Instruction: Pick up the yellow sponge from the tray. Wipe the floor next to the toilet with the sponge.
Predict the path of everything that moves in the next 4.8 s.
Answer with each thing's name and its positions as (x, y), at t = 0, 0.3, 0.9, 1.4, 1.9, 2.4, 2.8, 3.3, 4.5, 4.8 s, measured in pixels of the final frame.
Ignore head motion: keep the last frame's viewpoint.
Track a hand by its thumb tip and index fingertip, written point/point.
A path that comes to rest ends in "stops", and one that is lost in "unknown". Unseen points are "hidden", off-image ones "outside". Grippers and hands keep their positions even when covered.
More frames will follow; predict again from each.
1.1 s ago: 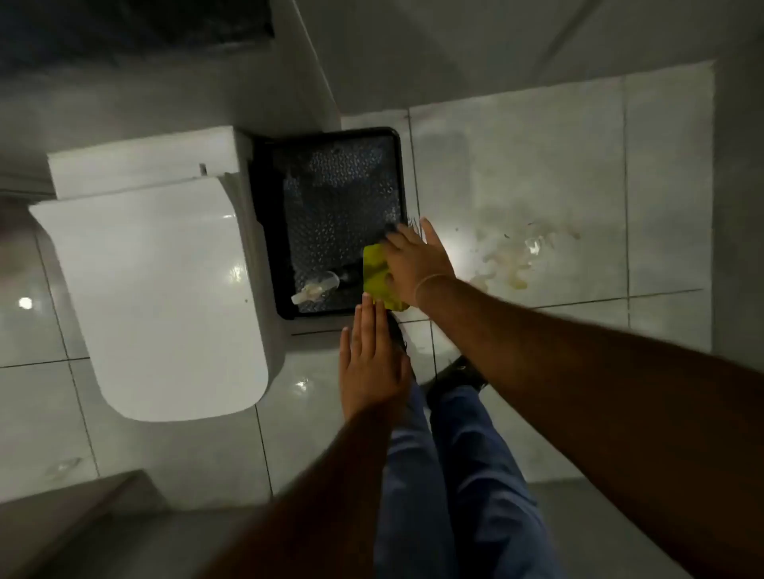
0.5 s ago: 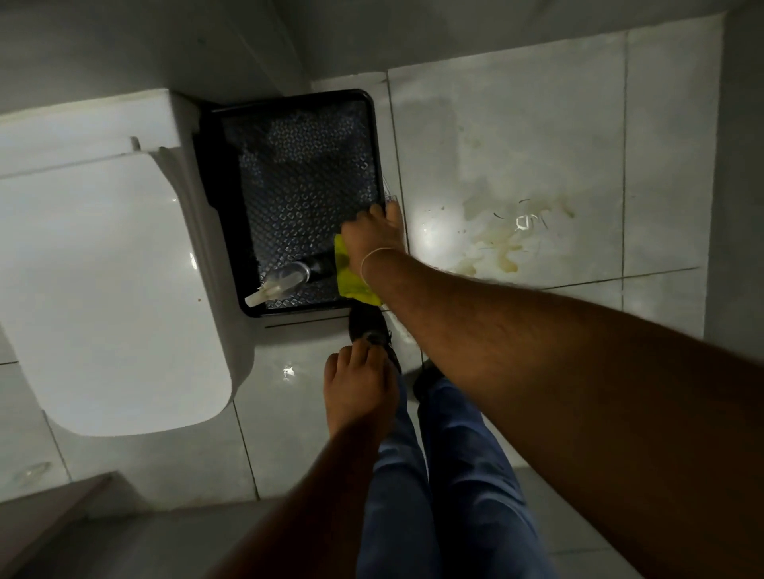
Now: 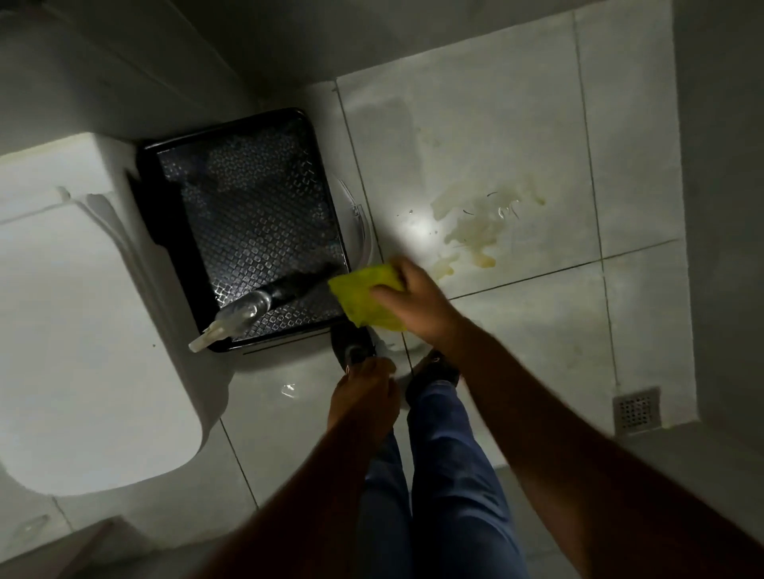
yellow sponge: (368, 296) (486, 293) (465, 248) (502, 261) (437, 288) (420, 264) (455, 224) (513, 245) (538, 237) (507, 232)
left hand: (391, 378)/(391, 376) (406, 326)/(396, 299) (406, 270)/(390, 241) (396, 276)/(385, 248) (403, 272)/(393, 243) (409, 273)/(400, 240) (406, 274)/(397, 242) (408, 269)/(396, 239) (422, 279)/(412, 252) (415, 277)/(404, 249)
right hand: (373, 289)/(376, 282) (490, 283)/(484, 283) (464, 256)/(471, 239) (483, 279)/(496, 252) (438, 314)/(423, 292) (415, 292)/(405, 262) (440, 252)/(445, 218) (495, 259)/(510, 234) (518, 247)/(528, 236) (486, 243)/(500, 227)

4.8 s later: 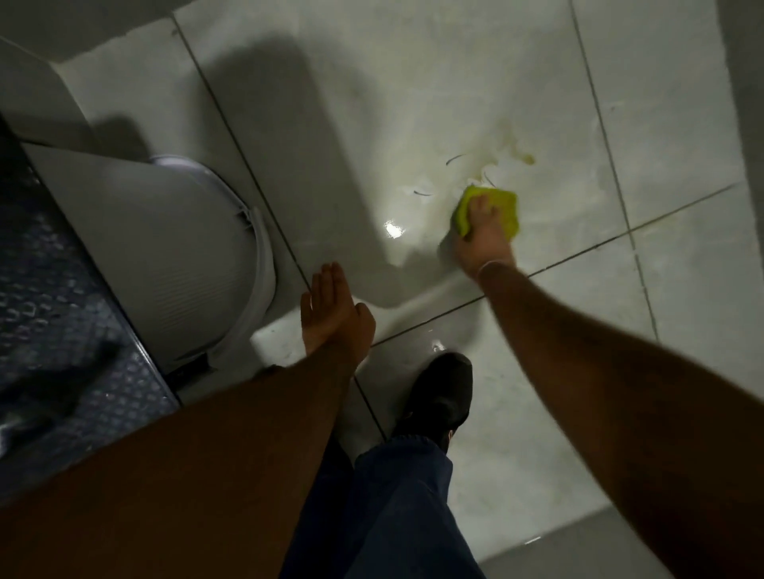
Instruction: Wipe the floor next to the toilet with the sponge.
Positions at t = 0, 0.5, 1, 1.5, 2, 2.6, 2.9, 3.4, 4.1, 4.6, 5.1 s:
yellow sponge: (487, 212) (529, 192) (483, 184) (427, 181) (438, 185) (521, 145) (408, 197) (463, 171) (454, 244) (389, 186) (467, 219)
left hand: (354, 305)/(329, 265) (349, 278)/(328, 236) (359, 278)/(336, 234) (351, 276)/(337, 229) (344, 279)/(323, 234) (341, 280)/(333, 230) (339, 264)/(322, 217) (342, 287)/(326, 241) (341, 289)/(330, 249) (337, 293)/(324, 260) (364, 302)/(349, 258)
right hand: (457, 233)/(475, 206) (500, 204)/(527, 173) (469, 196)/(476, 169) (424, 213)/(415, 175) (429, 218)/(423, 175) (482, 164)/(481, 144) (407, 237)/(388, 197) (447, 207)/(445, 169) (434, 282)/(438, 235) (394, 224)/(372, 197) (449, 247)/(454, 209)

